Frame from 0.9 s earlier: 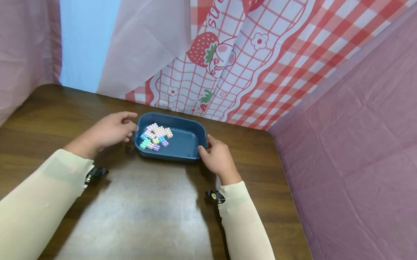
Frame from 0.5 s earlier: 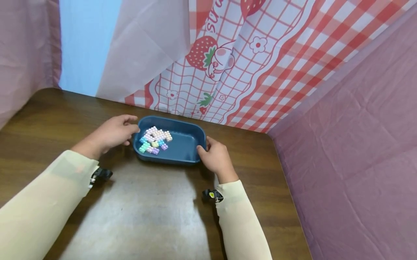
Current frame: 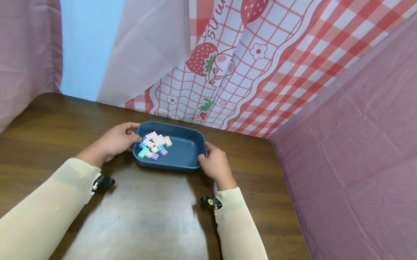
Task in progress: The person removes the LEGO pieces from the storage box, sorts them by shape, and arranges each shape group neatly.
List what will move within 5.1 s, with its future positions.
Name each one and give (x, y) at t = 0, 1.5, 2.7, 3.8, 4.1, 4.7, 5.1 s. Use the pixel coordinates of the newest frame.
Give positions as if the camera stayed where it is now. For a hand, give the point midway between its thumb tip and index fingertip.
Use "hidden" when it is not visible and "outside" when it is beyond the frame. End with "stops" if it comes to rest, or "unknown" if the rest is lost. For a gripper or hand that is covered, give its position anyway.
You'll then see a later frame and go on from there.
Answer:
dark blue storage box: (169, 147) (166, 153) (164, 158) (163, 160) stops
left hand: (146, 131) (142, 137) (140, 143) stops
right hand: (207, 147) (205, 153) (204, 159) (201, 156) (196, 156) (178, 146) (169, 148)

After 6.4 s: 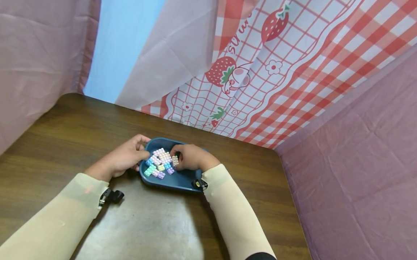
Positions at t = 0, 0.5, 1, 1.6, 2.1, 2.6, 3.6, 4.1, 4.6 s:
cream rectangular LEGO brick: (175, 160) (176, 161) (175, 162) (179, 160) (179, 162) (179, 169) (165, 196) (158, 201) (154, 202)
right hand: (177, 161) (178, 162) (179, 162) (183, 161) (185, 163) (185, 171) (169, 198) (163, 205) (159, 206)

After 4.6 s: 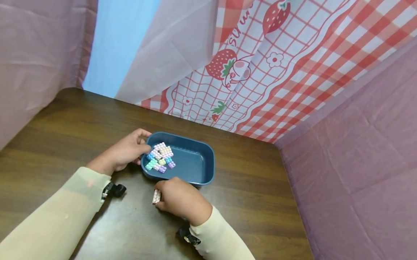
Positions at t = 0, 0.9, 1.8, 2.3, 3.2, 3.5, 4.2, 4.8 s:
right hand: (161, 200) (162, 199) (157, 198) (162, 192) (178, 160) (177, 154) (175, 152) (177, 162)

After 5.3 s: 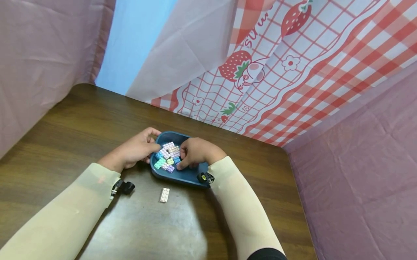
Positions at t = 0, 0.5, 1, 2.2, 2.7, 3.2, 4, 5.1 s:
purple square LEGO brick: (179, 164) (180, 159) (183, 158) (181, 170) (174, 188) (165, 205) (162, 212) (161, 213)
right hand: (185, 163) (185, 160) (187, 159) (184, 170) (177, 189) (169, 206) (165, 212) (164, 213)

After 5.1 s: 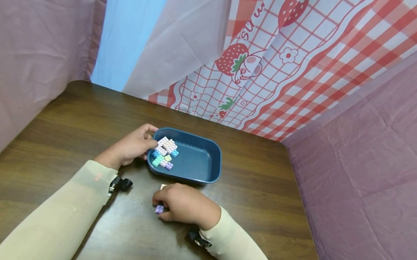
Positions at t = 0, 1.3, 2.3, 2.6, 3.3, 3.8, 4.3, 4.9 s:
right hand: (163, 210) (179, 171) (182, 150) (182, 151) (180, 154) (179, 157) (181, 158) (185, 157)

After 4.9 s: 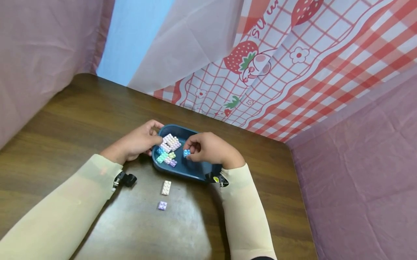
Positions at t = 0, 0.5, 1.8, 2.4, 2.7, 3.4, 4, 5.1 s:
blue square LEGO brick: (186, 153) (186, 169) (175, 203) stops
right hand: (190, 155) (189, 170) (181, 206) (180, 207) (179, 206) (178, 208) (184, 192) (188, 145)

